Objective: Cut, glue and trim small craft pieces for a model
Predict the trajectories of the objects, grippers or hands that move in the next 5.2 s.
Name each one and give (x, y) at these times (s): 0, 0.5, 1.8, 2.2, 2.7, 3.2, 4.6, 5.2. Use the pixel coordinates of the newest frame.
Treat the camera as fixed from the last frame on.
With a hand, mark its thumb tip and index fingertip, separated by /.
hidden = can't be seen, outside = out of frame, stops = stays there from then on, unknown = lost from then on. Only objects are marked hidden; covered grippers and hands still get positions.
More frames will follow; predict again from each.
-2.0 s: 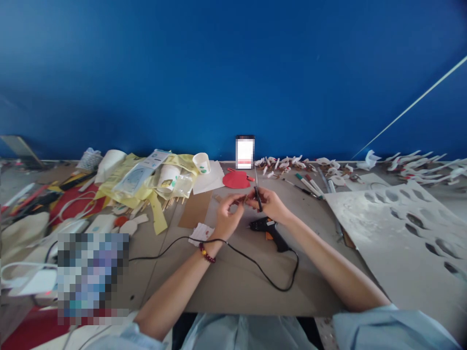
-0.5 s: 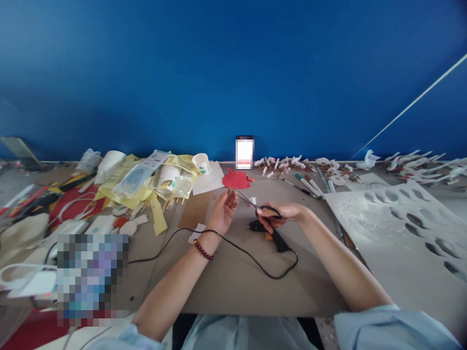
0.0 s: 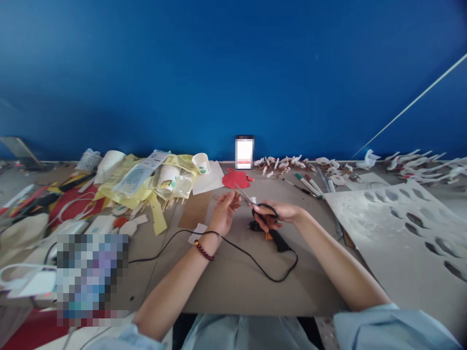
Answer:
black-handled scissors: (254, 204) (252, 203) (251, 204) (251, 200) (259, 189) stops
tiny brown cardboard piece: (238, 193) (238, 194) (237, 193) (237, 194) (246, 199) stops
left hand: (235, 192)/(233, 194) (235, 194)/(232, 196) (236, 193)/(234, 193) (237, 194)/(234, 193) (245, 199)/(243, 198) (246, 200)/(244, 199) (247, 203)/(249, 209) (248, 203)/(249, 210)
right hand: (253, 208)/(263, 227) (249, 206)/(259, 222) (246, 211)/(259, 221) (248, 208)/(261, 217) (247, 202)/(250, 201) stops

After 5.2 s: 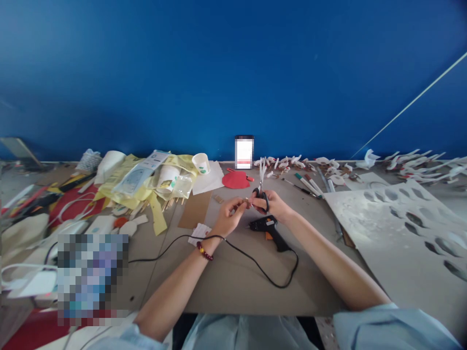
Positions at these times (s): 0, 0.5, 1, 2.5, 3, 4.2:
black-handled scissors: (261, 188) (261, 187) (258, 189) (253, 205) stops
left hand: (248, 203)/(249, 210) (248, 202)/(249, 208) (241, 197)/(241, 205) stops
right hand: (249, 200)/(253, 203) (249, 199)/(252, 203) (249, 196)/(254, 207) (250, 215)/(263, 218) stops

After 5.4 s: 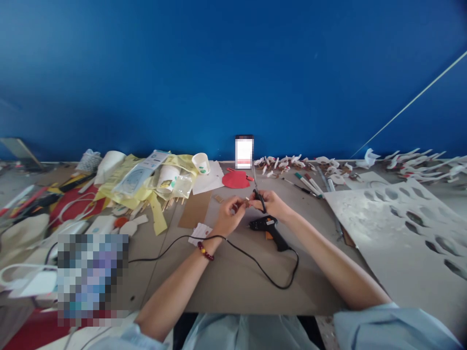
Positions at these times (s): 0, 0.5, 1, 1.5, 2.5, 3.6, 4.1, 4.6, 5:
black-handled scissors: (258, 192) (254, 199) (253, 204) (253, 204) (253, 204) (253, 204) (253, 204) (254, 203) (260, 189)
left hand: (246, 203)/(247, 209) (240, 197)/(238, 204) (240, 198)/(238, 204) (240, 198)/(239, 204) (242, 198)/(239, 203) (241, 198)/(238, 203) (241, 197)/(237, 204) (240, 196)/(239, 203) (248, 202)/(244, 209)
right hand: (247, 204)/(251, 203) (250, 211)/(254, 211) (249, 216)/(257, 217) (249, 216)/(257, 216) (249, 215)/(261, 217) (249, 217)/(262, 217) (247, 215)/(262, 220) (248, 211)/(260, 218) (250, 202)/(249, 201)

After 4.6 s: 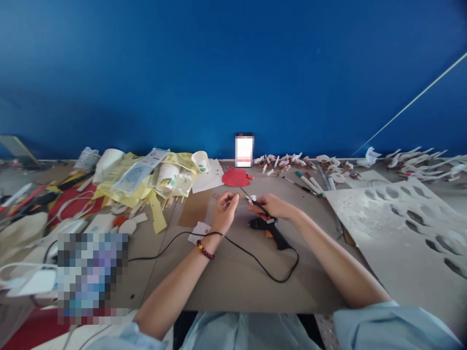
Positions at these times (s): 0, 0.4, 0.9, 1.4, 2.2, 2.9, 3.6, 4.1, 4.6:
black-handled scissors: (254, 201) (260, 188) (259, 188) (256, 199) (254, 204) (255, 204) (254, 204) (258, 191) (260, 188)
tiny brown cardboard piece: (239, 194) (247, 199) (247, 197) (243, 196) (242, 197) (242, 197) (242, 196) (244, 197) (250, 199)
left hand: (240, 195)/(238, 202) (248, 200)/(244, 208) (247, 199)/(246, 205) (243, 198)/(242, 206) (243, 199)/(244, 205) (242, 199)/(244, 205) (243, 198)/(241, 206) (244, 198)/(242, 207) (249, 202)/(251, 206)
right hand: (247, 210)/(260, 216) (250, 200)/(249, 199) (248, 199)/(251, 199) (252, 212)/(259, 213) (251, 217)/(266, 216) (251, 216)/(265, 218) (250, 215)/(266, 219) (251, 205)/(254, 205) (250, 202)/(253, 202)

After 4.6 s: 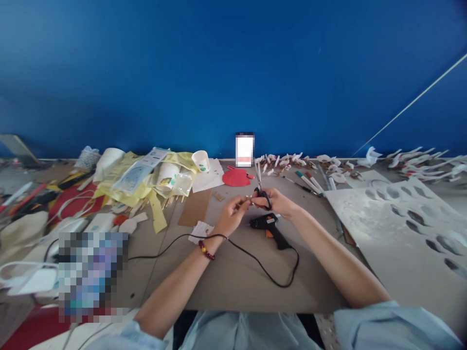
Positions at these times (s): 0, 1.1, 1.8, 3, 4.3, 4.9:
black-handled scissors: (260, 188) (262, 187) (263, 186) (260, 203) stops
right hand: (251, 201)/(253, 202) (252, 197)/(252, 200) (251, 195)/(253, 197) (258, 217)/(267, 217) (252, 216)/(268, 217) (252, 215)/(268, 219)

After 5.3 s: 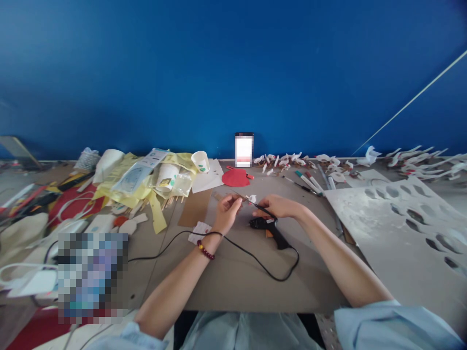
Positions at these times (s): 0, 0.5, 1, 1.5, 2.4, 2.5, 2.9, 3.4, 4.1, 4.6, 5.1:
black-handled scissors: (255, 204) (255, 203) (265, 185) (265, 188) stops
small white craft model: (252, 198) (252, 198) (252, 198) (252, 198) (252, 199) (252, 200) (248, 195) (243, 200) (238, 200) (242, 202) (246, 204)
black hot glue gun: (269, 227) (269, 227) (269, 227) (269, 227) (269, 227) (269, 227) (269, 227) (269, 227) (273, 208) (274, 201) (273, 204)
left hand: (244, 198)/(241, 204) (244, 198)/(242, 204) (244, 196)/(243, 200) (245, 199)/(244, 200) (236, 206)/(238, 205) (235, 204)/(239, 200) (246, 200)/(243, 195) (243, 199)/(242, 195) (239, 196)/(237, 194) (246, 201)/(243, 198) (251, 203)/(247, 199)
right hand: (251, 215)/(268, 219) (252, 214)/(268, 218) (267, 197)/(271, 200) (270, 194)/(270, 193) (252, 203)/(249, 198) (252, 203)/(250, 199) (246, 202)/(250, 197) (262, 209)/(278, 213) (271, 217)/(273, 221) (265, 208)/(262, 206) (264, 210)/(267, 218)

